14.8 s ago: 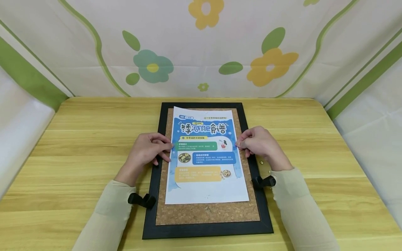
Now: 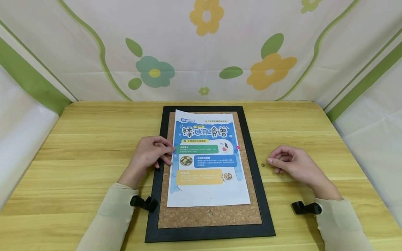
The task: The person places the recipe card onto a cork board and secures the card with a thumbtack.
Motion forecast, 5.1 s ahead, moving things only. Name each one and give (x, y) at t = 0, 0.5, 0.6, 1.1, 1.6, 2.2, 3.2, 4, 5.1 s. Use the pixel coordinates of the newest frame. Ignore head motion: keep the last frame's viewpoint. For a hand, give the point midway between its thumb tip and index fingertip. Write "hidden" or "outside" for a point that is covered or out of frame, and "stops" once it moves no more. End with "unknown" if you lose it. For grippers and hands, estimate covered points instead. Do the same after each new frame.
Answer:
pale green thumbtack: (268, 161) (264, 160) (262, 159) (249, 156) (223, 165) (207, 185) (209, 198) stops
right hand: (271, 161) (267, 161) (266, 160) (250, 156) (225, 165) (208, 186) (208, 200) stops

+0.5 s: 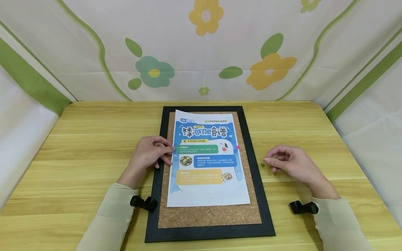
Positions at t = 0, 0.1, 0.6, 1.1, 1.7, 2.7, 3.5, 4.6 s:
pale green thumbtack: (264, 160) (262, 159) (248, 156) (222, 165) (207, 185) (209, 198) stops
right hand: (267, 161) (265, 160) (250, 156) (224, 165) (208, 186) (208, 200) stops

